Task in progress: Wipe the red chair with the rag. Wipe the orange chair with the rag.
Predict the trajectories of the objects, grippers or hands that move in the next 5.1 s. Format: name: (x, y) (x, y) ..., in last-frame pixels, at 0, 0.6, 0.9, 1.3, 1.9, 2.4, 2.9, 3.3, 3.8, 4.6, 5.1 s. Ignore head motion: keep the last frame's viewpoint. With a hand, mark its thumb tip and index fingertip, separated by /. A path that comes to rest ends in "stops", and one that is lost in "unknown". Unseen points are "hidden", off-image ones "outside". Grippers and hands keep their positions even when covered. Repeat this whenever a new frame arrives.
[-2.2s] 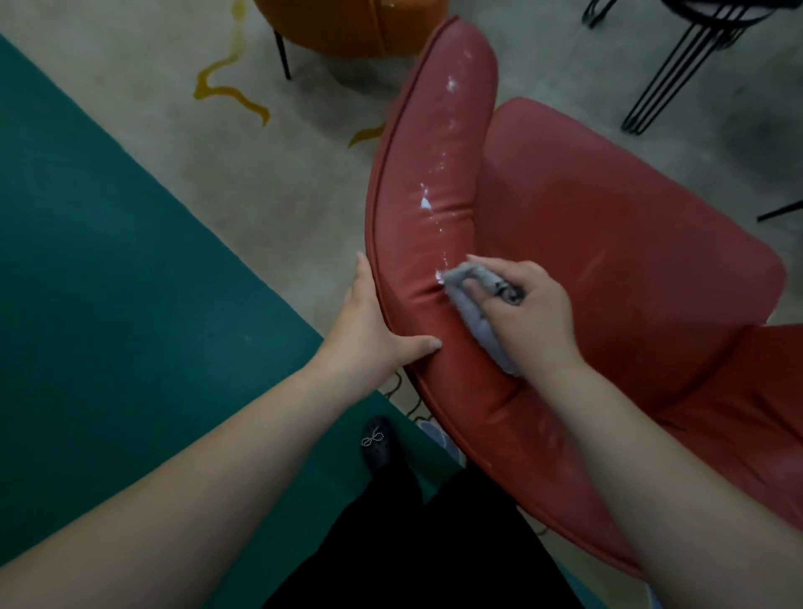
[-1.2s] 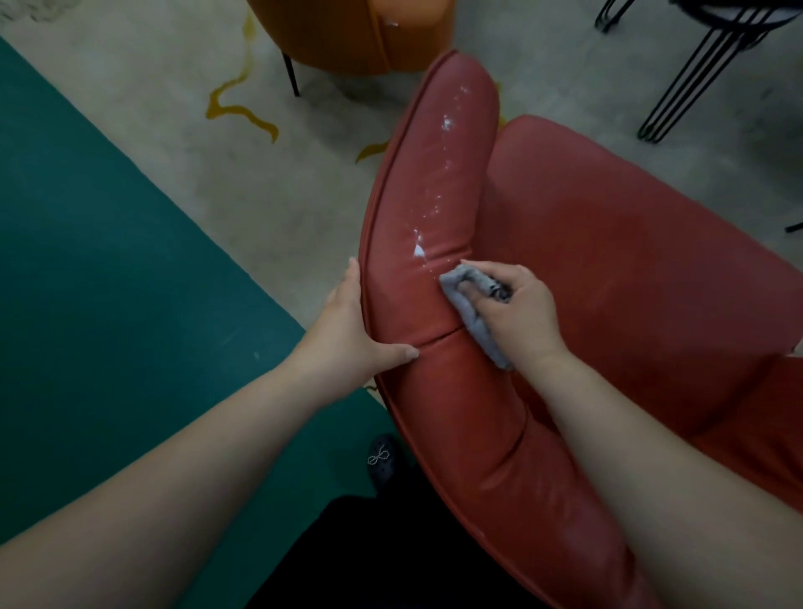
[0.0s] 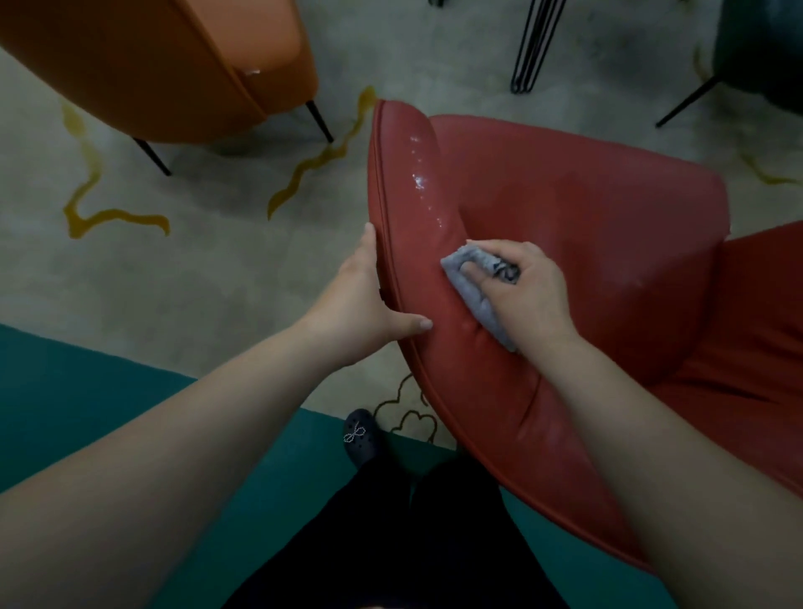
gray rag: (474, 285) (446, 233) (444, 190) (404, 161) (423, 146) (488, 260) (414, 125) (267, 21) outside outside outside
left hand: (436, 322)/(379, 216) (424, 289)/(369, 184) (424, 260)/(374, 155) (427, 239)/(371, 144) (426, 228)/(371, 133) (402, 230)/(372, 156) (261, 151)/(251, 94) (121, 70)/(127, 18) outside outside outside
right hand: (461, 270)/(463, 245) (439, 211)/(442, 197) (444, 169)/(451, 161) (399, 137)/(406, 124) (423, 123)/(420, 122) (482, 229)/(480, 217) (399, 75)/(405, 81) outside outside outside outside

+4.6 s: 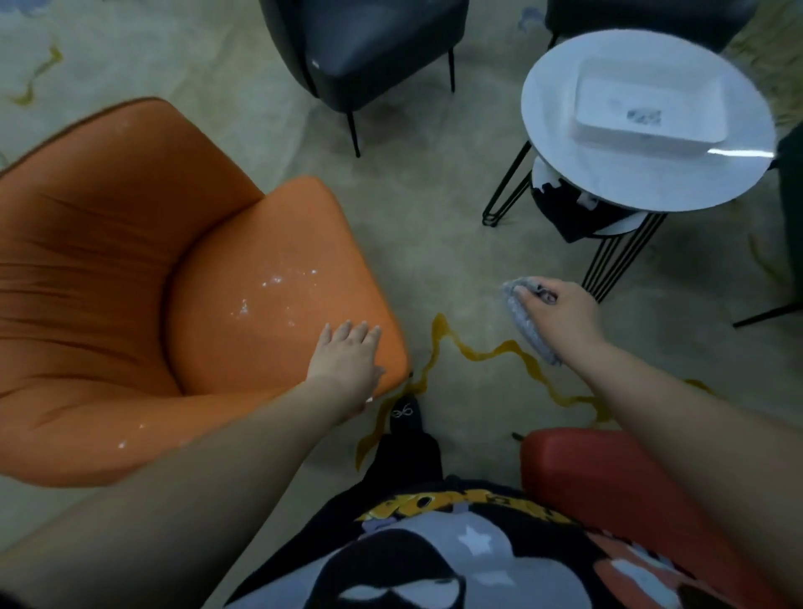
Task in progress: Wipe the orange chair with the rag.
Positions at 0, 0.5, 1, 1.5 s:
gray rag: (527, 314) (512, 192) (448, 127) (327, 158)
left hand: (384, 354)/(378, 313) (386, 258)/(376, 229) (383, 217)/(355, 204) (304, 266)/(268, 264)
right hand: (519, 281)/(514, 282) (502, 164)/(499, 168) (429, 115)/(427, 122) (304, 153)/(303, 158)

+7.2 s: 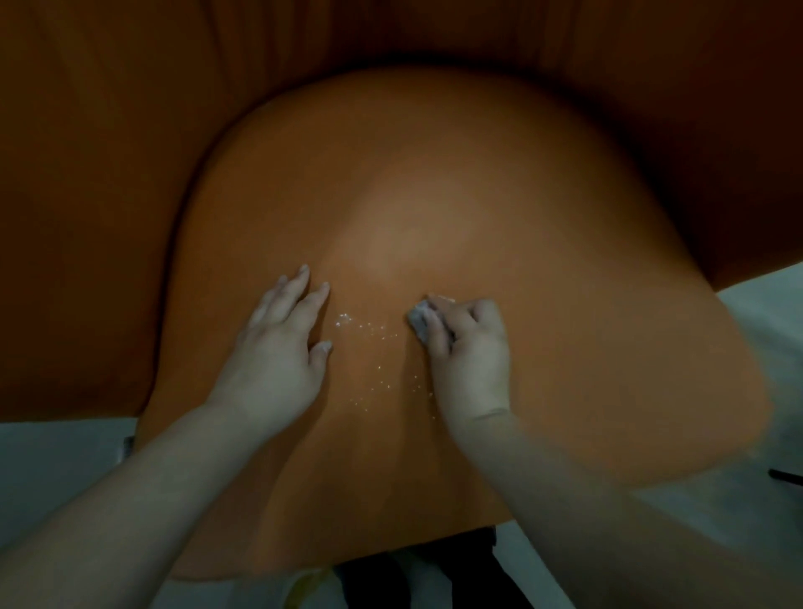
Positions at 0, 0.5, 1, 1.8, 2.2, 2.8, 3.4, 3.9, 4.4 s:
gray rag: (424, 320) (440, 329) (329, 307) (415, 333) (305, 380) (281, 214) hidden hidden hidden
right hand: (437, 308)/(439, 295) (453, 318)/(460, 304) (334, 296)/(333, 282) (419, 327)/(421, 313) (300, 386)/(305, 361) (284, 93)/(268, 98) unknown

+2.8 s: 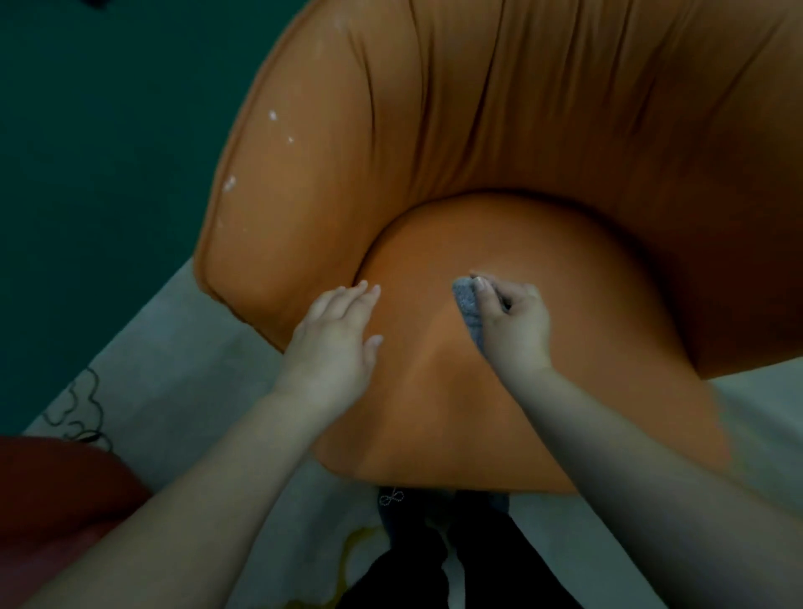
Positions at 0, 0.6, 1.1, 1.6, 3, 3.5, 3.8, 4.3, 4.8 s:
gray rag: (470, 308) (371, 196) (264, 190) (297, 192) (274, 257) (291, 230) (308, 191) (312, 151) (327, 43)
left hand: (377, 329)/(372, 277) (192, 194)/(190, 124) (163, 168)/(196, 113) (236, 151)/(271, 103) (247, 136)/(286, 101) (262, 112)/(293, 78) (266, 109)/(305, 64) (292, 66)/(337, 23) (313, 25)/outside
right hand: (483, 277)/(472, 270) (379, 148)/(376, 149) (286, 150)/(298, 149) (325, 162)/(334, 157) (298, 238)/(317, 247) (312, 219)/(330, 222) (329, 172)/(345, 175) (332, 134)/(356, 148) (340, 35)/(365, 47)

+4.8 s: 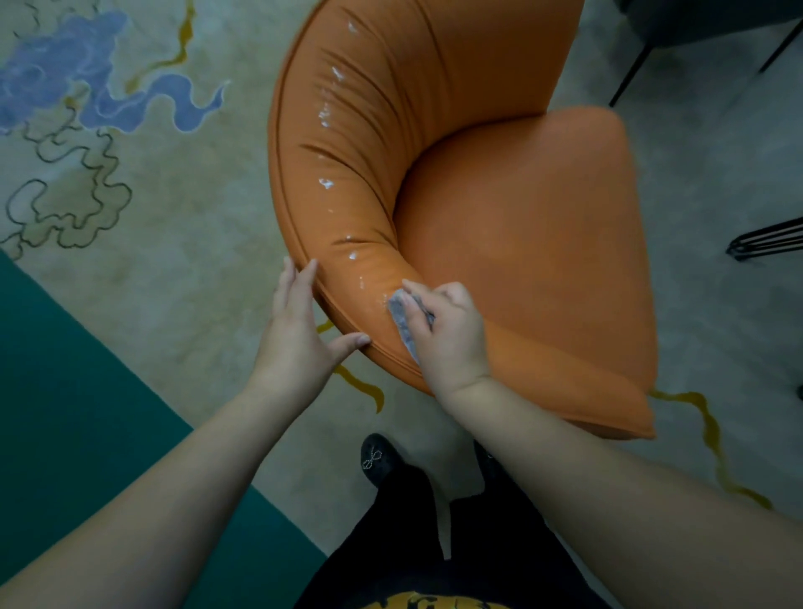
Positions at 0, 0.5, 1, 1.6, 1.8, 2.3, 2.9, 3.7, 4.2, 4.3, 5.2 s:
gray rag: (405, 318) (410, 325) (340, 256) (396, 242) (349, 243) (398, 245) (327, 219) (325, 160) (341, 162) (373, 175) (334, 76)
left hand: (371, 337)/(313, 258) (355, 325)/(290, 235) (351, 307)/(283, 234) (358, 286)/(282, 220) (359, 289)/(280, 221) (361, 286)/(278, 216) (352, 263)/(279, 196) (309, 167)/(274, 89) (304, 159)/(286, 81) (303, 159)/(285, 79) (310, 85)/(310, 11)
right hand: (413, 299)/(415, 279) (409, 301)/(409, 276) (339, 238)/(336, 218) (376, 230)/(376, 210) (339, 235)/(336, 212) (382, 236)/(382, 220) (312, 207)/(318, 194) (318, 136)/(325, 137) (325, 148)/(339, 145) (360, 158)/(369, 156) (337, 54)/(345, 68)

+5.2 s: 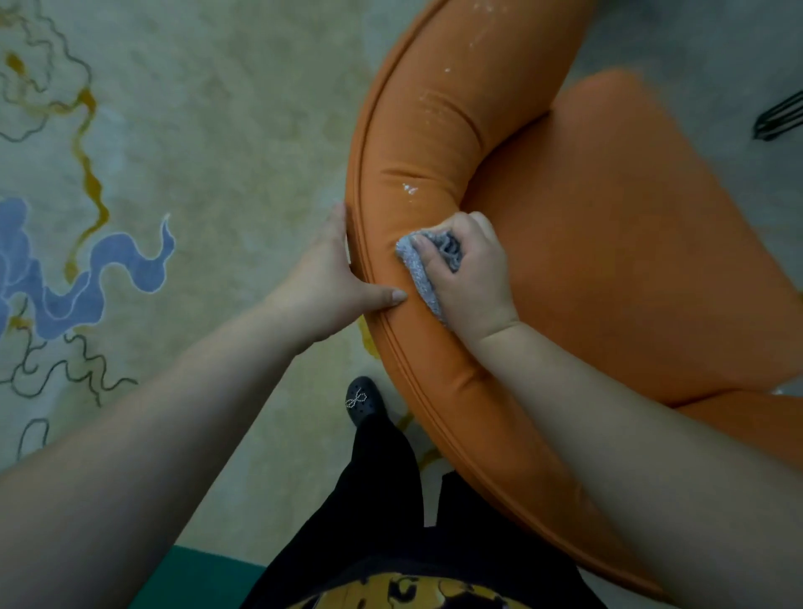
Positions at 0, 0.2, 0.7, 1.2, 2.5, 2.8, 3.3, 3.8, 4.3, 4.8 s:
gray rag: (424, 264) (448, 257) (471, 261) (456, 248) (417, 146) (451, 119) (432, 80) (457, 44) (488, 2) outside
left hand: (408, 295)/(344, 193) (408, 292)/(360, 189) (408, 292)/(349, 188) (404, 285)/(353, 184) (383, 167)/(390, 68) (391, 151)/(395, 45) (404, 131)/(415, 18) (413, 113)/(428, 4) (441, 66)/outside (478, 13)/outside
right hand: (417, 237)/(430, 246) (448, 225)/(458, 242) (476, 230)/(483, 244) (464, 212)/(472, 229) (440, 119)/(441, 133) (470, 86)/(472, 104) (455, 52)/(462, 67) (469, 19)/(475, 34) outside/(507, 3) outside

